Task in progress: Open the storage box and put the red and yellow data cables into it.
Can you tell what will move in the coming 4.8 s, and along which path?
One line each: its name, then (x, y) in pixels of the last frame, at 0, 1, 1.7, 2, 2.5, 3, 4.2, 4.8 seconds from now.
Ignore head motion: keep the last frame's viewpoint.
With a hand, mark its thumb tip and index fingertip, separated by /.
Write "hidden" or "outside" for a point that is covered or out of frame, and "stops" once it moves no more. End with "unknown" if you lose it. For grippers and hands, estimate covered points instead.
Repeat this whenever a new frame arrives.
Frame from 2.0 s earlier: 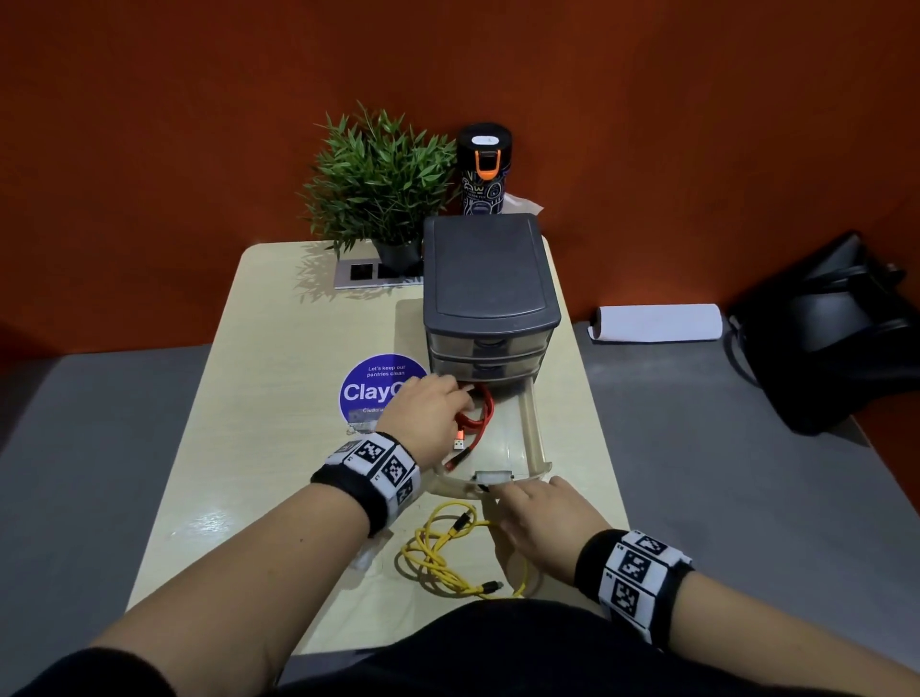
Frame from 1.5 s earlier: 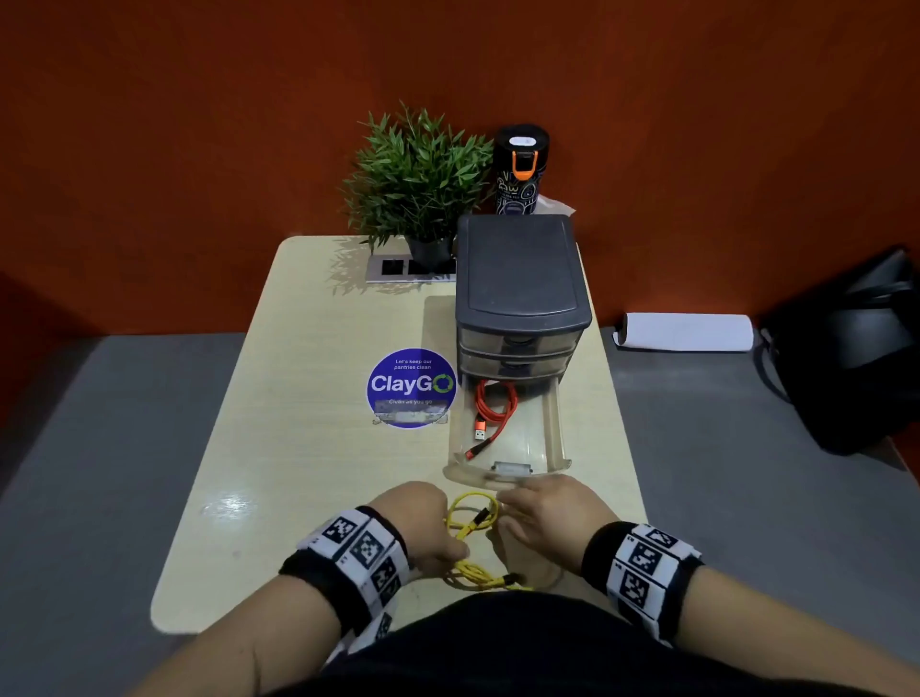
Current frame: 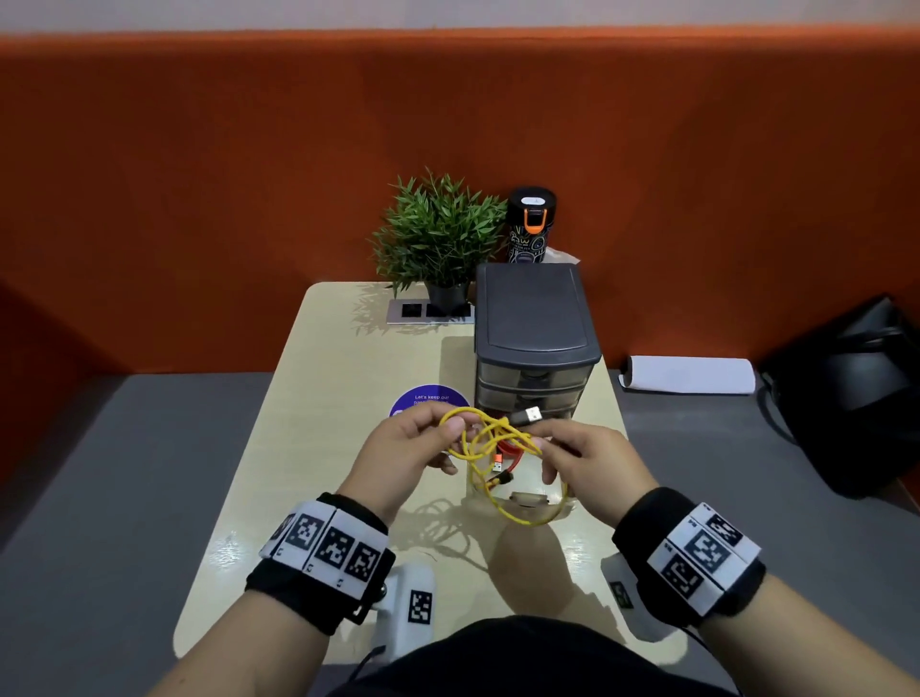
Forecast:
yellow data cable: (496, 450) (492, 436) (464, 406) (479, 458) (484, 471) (541, 330) (520, 315) (416, 336)
left hand: (458, 423)/(476, 421) (439, 411)/(465, 402) (376, 366)/(399, 371) (448, 389)/(468, 403) (459, 381)/(476, 392) (404, 401)/(390, 439) (449, 371)/(464, 410) (406, 313)/(448, 306)
right hand: (530, 436)/(515, 442) (567, 382)/(553, 393) (553, 423)/(549, 425) (503, 410)/(494, 384) (499, 395)/(495, 394) (701, 264)/(684, 288) (567, 287)/(553, 291) (481, 387)/(452, 355)

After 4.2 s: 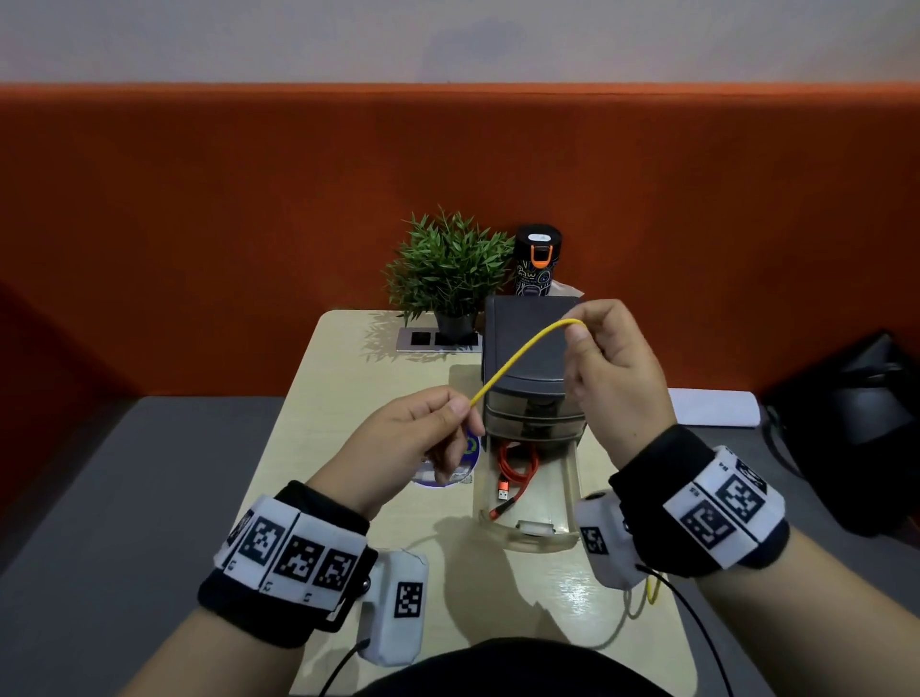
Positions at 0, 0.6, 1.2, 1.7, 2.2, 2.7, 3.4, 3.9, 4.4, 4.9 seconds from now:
yellow data cable: (529, 346) (431, 364) (476, 411) (466, 354) (478, 384) (477, 386) (434, 357) (498, 367) (467, 353) (487, 391)
left hand: (462, 398)/(475, 436) (424, 344)/(463, 338) (466, 399)/(485, 421) (453, 348)/(497, 351) (495, 401)/(502, 412) (465, 381)/(431, 413) (440, 341)/(465, 320) (462, 368)/(473, 409) (480, 364)/(499, 348) (489, 403)/(489, 437)
right hand: (574, 321)/(560, 325) (491, 414)/(463, 383) (471, 424)/(465, 420) (488, 385)/(458, 347) (477, 434)/(476, 431) (492, 408)/(486, 390) (453, 445)/(441, 422) (520, 354)/(507, 363) (437, 451)/(448, 441) (506, 366)/(515, 366)

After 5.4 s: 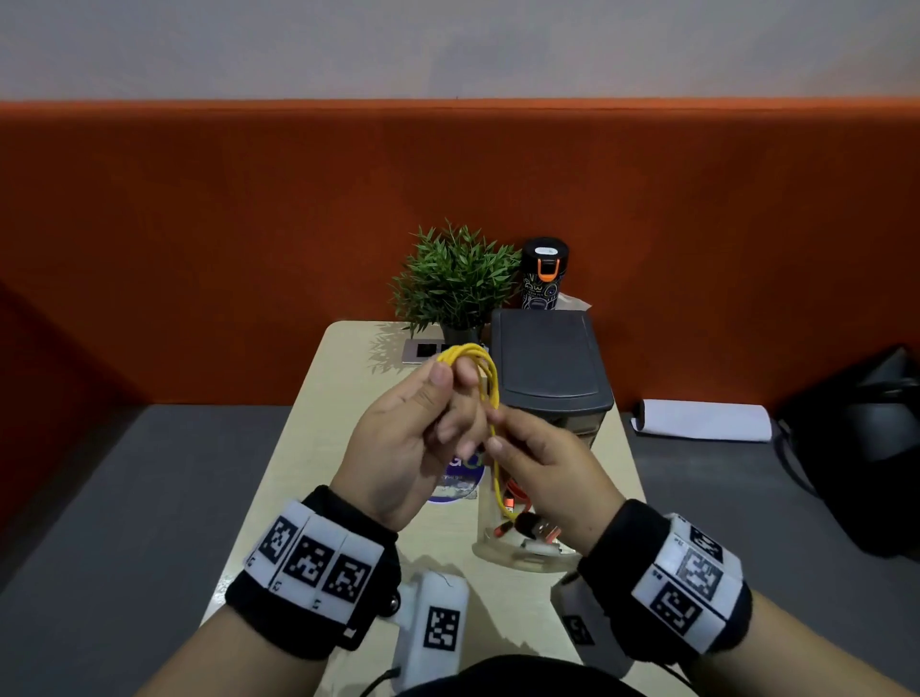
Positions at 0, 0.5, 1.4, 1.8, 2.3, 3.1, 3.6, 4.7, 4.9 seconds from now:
yellow data cable: (479, 381) (475, 396) (487, 425) (492, 445) (501, 430) (501, 433) (513, 411) (504, 407) (502, 407)
left hand: (446, 363)/(478, 385) (492, 383)/(507, 380) (458, 355)/(505, 452) (478, 370)/(509, 423) (439, 398)/(447, 394) (493, 473)/(507, 394) (537, 461)/(573, 435) (471, 406)/(425, 391) (466, 406)/(434, 396)
right hand: (482, 436)/(461, 411) (481, 474)/(485, 405) (511, 418)/(497, 436) (512, 419)/(493, 421) (534, 406)/(512, 385) (525, 408)/(503, 388) (532, 393)/(510, 387) (522, 411)/(515, 380) (521, 409)/(504, 381)

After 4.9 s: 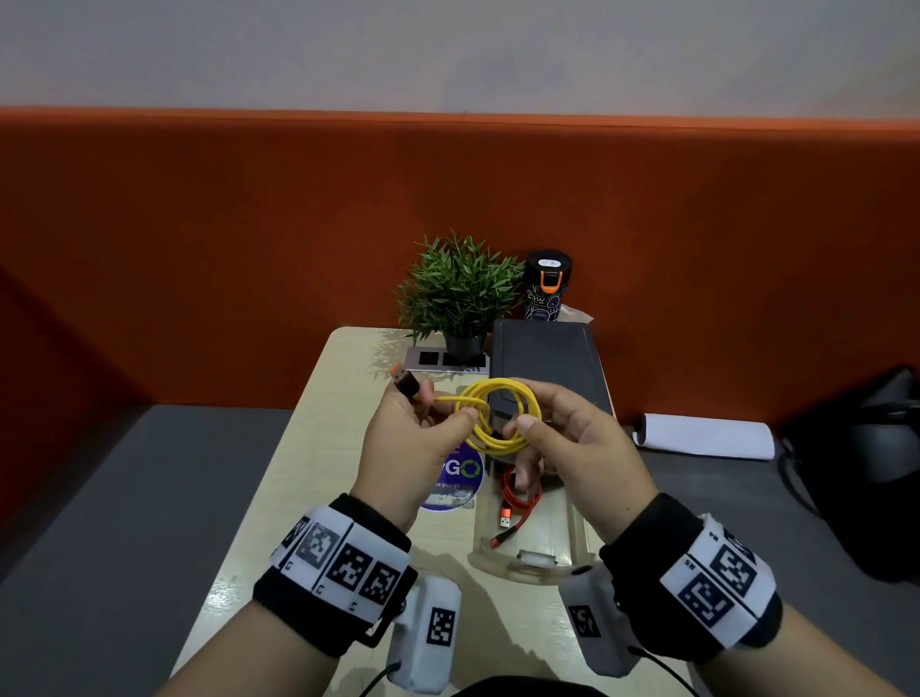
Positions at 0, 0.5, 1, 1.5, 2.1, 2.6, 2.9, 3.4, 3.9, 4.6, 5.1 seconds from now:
yellow data cable: (499, 415) (506, 417) (501, 419) (497, 421) (501, 432) (491, 439) (494, 447) (509, 449) (490, 450) (505, 453) (522, 475)
left hand: (464, 413)/(433, 403) (445, 386)/(432, 394) (423, 372)/(424, 379) (450, 382)/(425, 365) (483, 413)/(494, 371) (475, 444)/(480, 378) (478, 444)/(485, 383) (486, 433)/(508, 409) (476, 417)/(481, 408) (504, 413)/(497, 410) (515, 458)/(514, 449)
right hand: (517, 418)/(501, 389) (531, 409)/(511, 382) (527, 412)/(508, 387) (517, 413)/(497, 385) (523, 408)/(505, 368) (509, 420)/(489, 407) (508, 433)/(492, 431) (520, 430)/(511, 383) (502, 447)/(497, 427) (523, 432)/(515, 409) (521, 454)/(525, 430)

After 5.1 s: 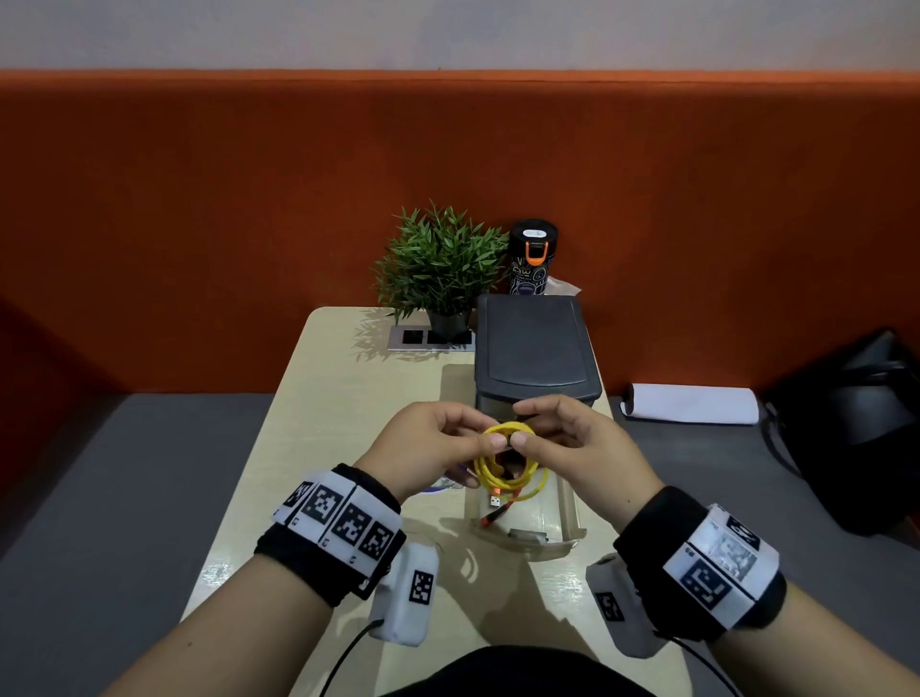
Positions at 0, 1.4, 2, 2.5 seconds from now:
yellow data cable: (510, 458) (537, 504) (538, 496) hidden
clear plastic storage box drawer: (523, 507) (523, 507) (519, 502) (521, 452)
left hand: (503, 442)/(501, 432) (495, 427)/(503, 362) (469, 423)/(504, 360) (469, 419)/(502, 361)
right hand: (508, 438)/(512, 412) (557, 479)/(560, 472) (545, 533)/(522, 517) (537, 466)/(531, 459)

